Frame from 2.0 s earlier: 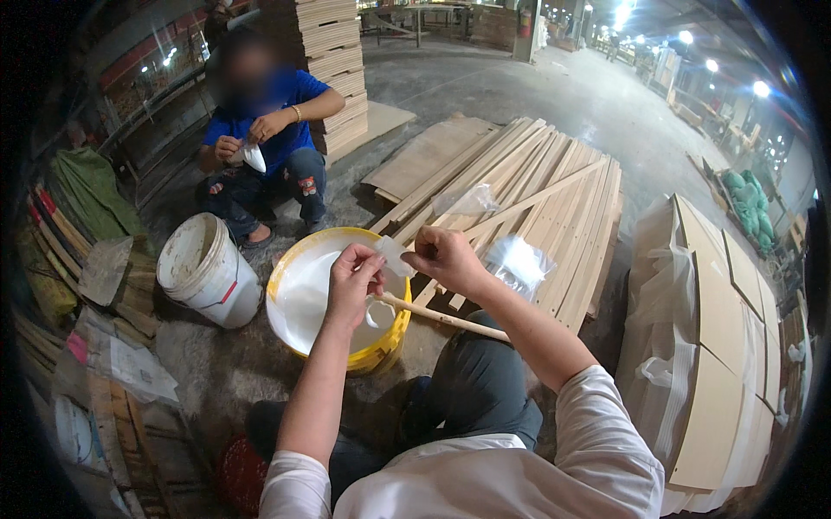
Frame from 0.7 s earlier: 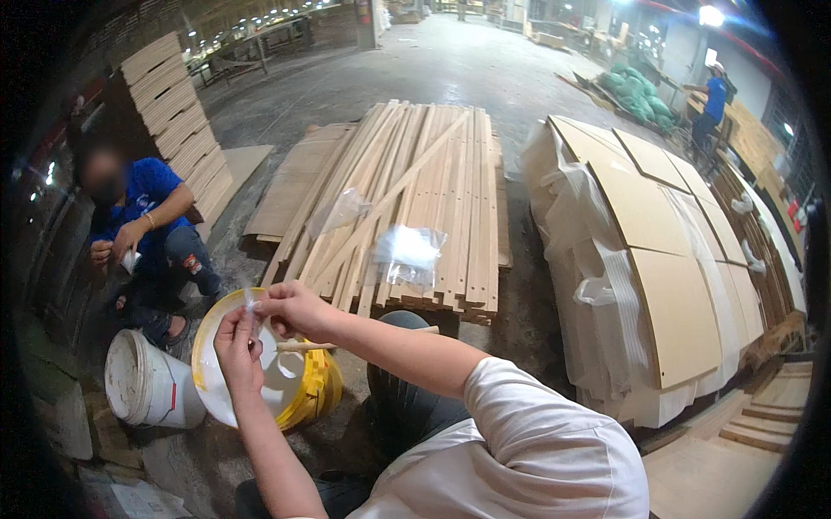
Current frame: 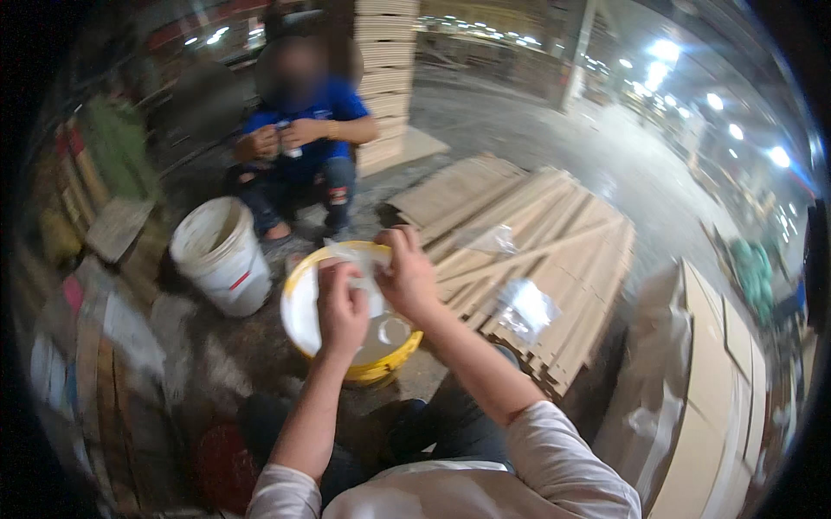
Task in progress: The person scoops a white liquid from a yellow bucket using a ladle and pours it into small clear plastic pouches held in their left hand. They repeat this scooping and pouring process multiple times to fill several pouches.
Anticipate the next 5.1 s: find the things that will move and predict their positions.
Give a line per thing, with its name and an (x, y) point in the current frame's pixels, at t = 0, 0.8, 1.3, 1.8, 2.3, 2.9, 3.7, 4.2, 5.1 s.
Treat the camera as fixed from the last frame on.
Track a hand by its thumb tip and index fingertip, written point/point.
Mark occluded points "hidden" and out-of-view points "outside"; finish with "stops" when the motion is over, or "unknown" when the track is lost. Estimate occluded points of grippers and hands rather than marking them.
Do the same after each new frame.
small clear plastic pouch: (360, 266) (343, 373) (318, 324) (292, 332) (296, 345) (277, 333) (254, 333) (247, 333) (245, 331)
ladle with long wooden handle: (393, 330) (393, 330) (393, 330) (393, 330) (393, 330) (418, 329) (345, 343) (358, 330) (343, 314)
left hand: (352, 289)/(355, 274) (319, 325)/(328, 350) (255, 313)/(279, 300) (260, 328)/(276, 306) (261, 323)/(283, 322) (251, 318)/(270, 316) (229, 329)/(244, 324) stops
right hand: (379, 267)/(383, 240) (376, 355)/(379, 362) (350, 358)/(320, 309) (303, 355)/(283, 333) (407, 308)/(396, 282) (462, 365)/(454, 347) (388, 365)/(370, 346) (403, 358)/(393, 351) (384, 353)/(372, 339)

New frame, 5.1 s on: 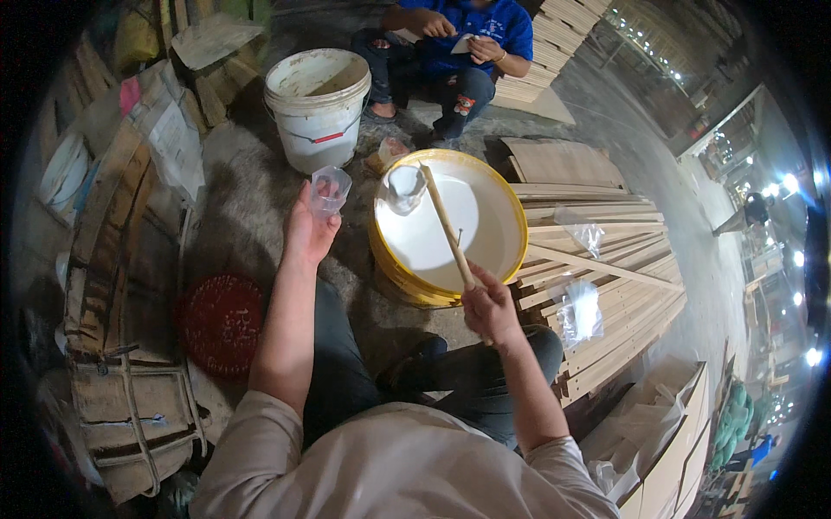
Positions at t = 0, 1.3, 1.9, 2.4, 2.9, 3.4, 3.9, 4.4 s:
small clear plastic pouch: (328, 191) (309, 184) (370, 171) (467, 166) (482, 168) (482, 172) (481, 180) (480, 182)
ladle with long wooden handle: (448, 227) (412, 229) (469, 179) (560, 179) (572, 183) (571, 183) (567, 186) (566, 188)
left hand: (304, 184)/(323, 180) (289, 186)/(305, 180) (345, 170)/(362, 168) (447, 163)/(461, 164) (457, 163)/(476, 165) (456, 168)/(477, 168) (455, 175)/(477, 175) (455, 177)/(477, 178)
right hand: (471, 288)/(463, 266) (425, 289)/(422, 268) (473, 250)/(474, 222) (539, 273)/(554, 238) (556, 276)/(571, 244) (559, 280)/(573, 246) stops

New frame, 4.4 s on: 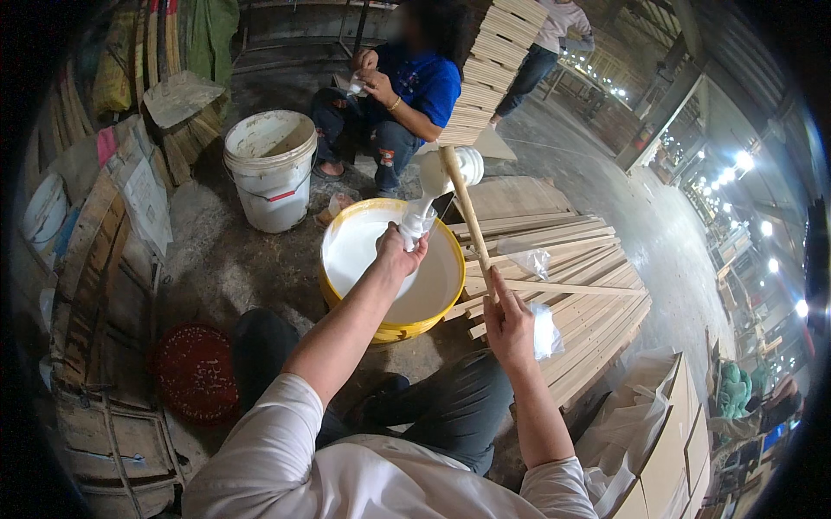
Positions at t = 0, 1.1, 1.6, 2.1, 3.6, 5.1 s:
small clear plastic pouch: (414, 224) (416, 228) (422, 226) (421, 226) (415, 228) (352, 236)
ladle with long wooden handle: (469, 211) (467, 217) (470, 217) (470, 215) (480, 219) (459, 330)
left hand: (391, 223)/(411, 220) (389, 223)/(411, 224) (395, 224)/(416, 224) (396, 226)/(417, 222) (391, 228)/(411, 223) (359, 228)/(376, 237)
right hand: (490, 302)/(498, 268) (493, 309)/(499, 275) (498, 310)/(502, 276) (501, 308)/(504, 276) (497, 305)/(504, 275) (490, 391)/(498, 362)

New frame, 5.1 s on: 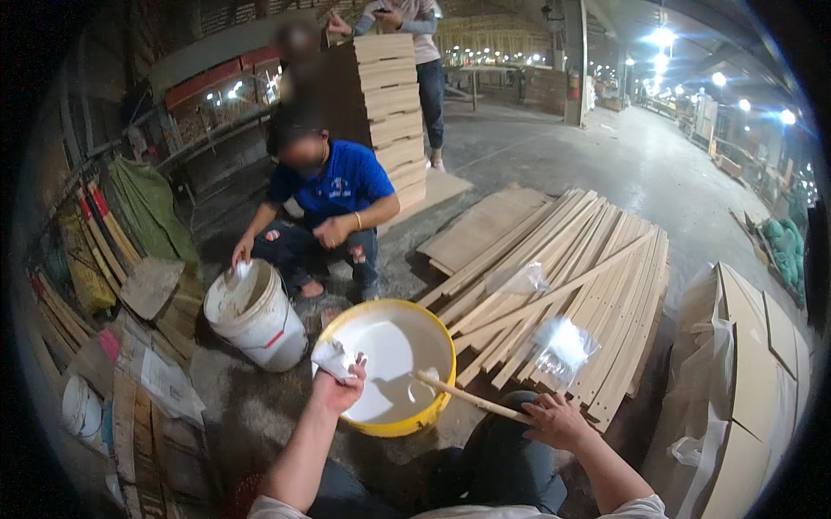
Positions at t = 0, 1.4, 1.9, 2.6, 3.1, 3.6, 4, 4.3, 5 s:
ladle with long wooden handle: (470, 398) hidden hidden hidden (455, 416) stops
left hand: (338, 349)/(356, 351) (338, 347)/(365, 344) (339, 356)/(363, 357) (329, 356)/(353, 354) (320, 353)/(345, 345) (326, 359)/(345, 347) (329, 360)/(348, 350) (329, 361)/(349, 349) (320, 356)/(342, 347)
right hand: (530, 435)/(528, 405) (381, 361)/(374, 370) (363, 360)/(368, 366) (348, 359)/(355, 363) (378, 375)/(367, 359) (364, 383)/(351, 366) (366, 363)/(354, 368) (365, 370)/(357, 361) (394, 362)/(380, 332)

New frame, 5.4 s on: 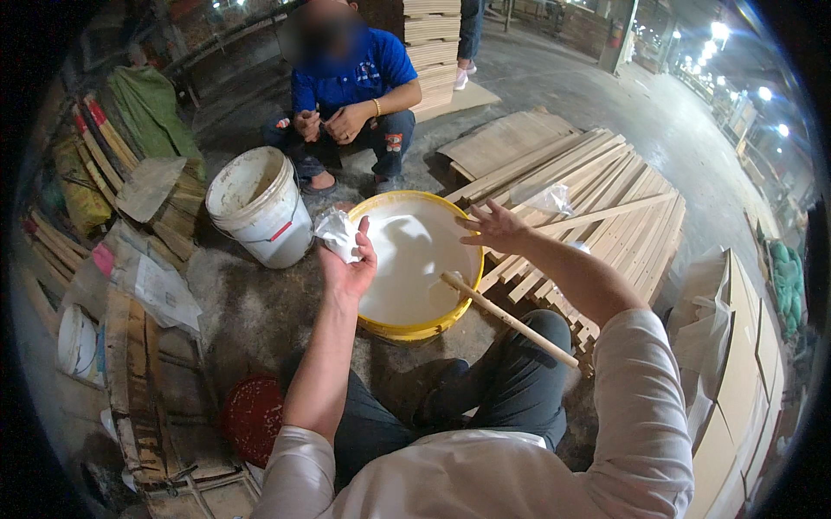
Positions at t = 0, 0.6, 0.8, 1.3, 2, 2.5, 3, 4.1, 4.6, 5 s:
small clear plastic pouch: (338, 235) (319, 214) (317, 203) (324, 184) (341, 168) (350, 138) (303, 144) stops
left hand: (326, 226)/(353, 218) (307, 208)/(331, 199) (306, 200)/(326, 191) (306, 180)/(330, 171) (323, 168)/(343, 160) (344, 153)/(374, 149) (343, 237)/(355, 233) (372, 308)/(369, 284) (268, 271)/(276, 247) (256, 276)/(276, 242)
right hand: (485, 243)/(462, 241) (499, 270)/(477, 265) (500, 270)/(473, 261) (524, 255)/(518, 213) (538, 272)/(536, 229) (529, 267)/(532, 218) (438, 287)/(441, 220) (438, 317)/(419, 257) (417, 323)/(398, 286) (420, 357)/(394, 323)

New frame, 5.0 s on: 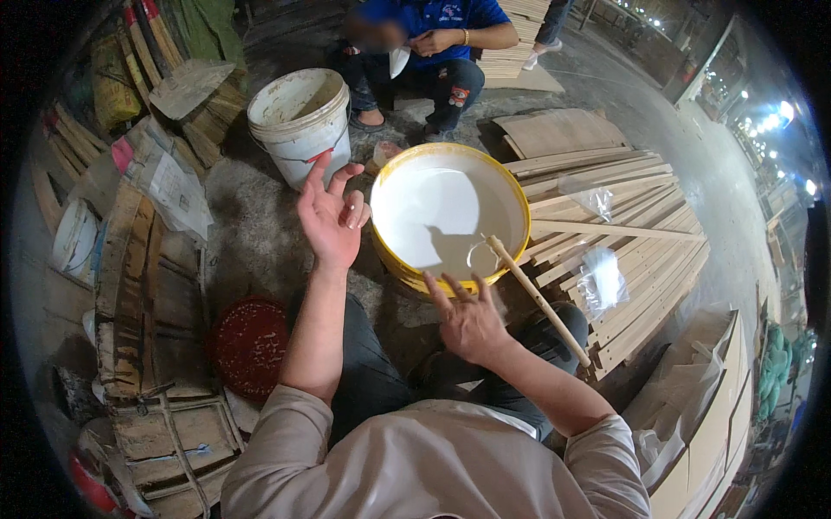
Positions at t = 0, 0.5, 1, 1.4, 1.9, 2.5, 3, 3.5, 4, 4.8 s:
left hand: (304, 183)/(334, 153) (365, 201)/(380, 159) (362, 195)/(378, 161) (345, 188)/(352, 157) (343, 186)/(352, 155) (348, 186)/(357, 155) (381, 195)/(365, 186) (311, 147)/(309, 143) (337, 189)/(337, 179) (326, 176)/(321, 176)
right hand: (448, 314)/(434, 271) (433, 265)/(413, 210) (466, 272)/(451, 213) (461, 301)/(453, 260) (478, 306)/(475, 265) (436, 285)/(435, 258) (430, 327)/(422, 311) (435, 337)/(433, 327) (450, 342)/(448, 333) (448, 336)/(450, 329)

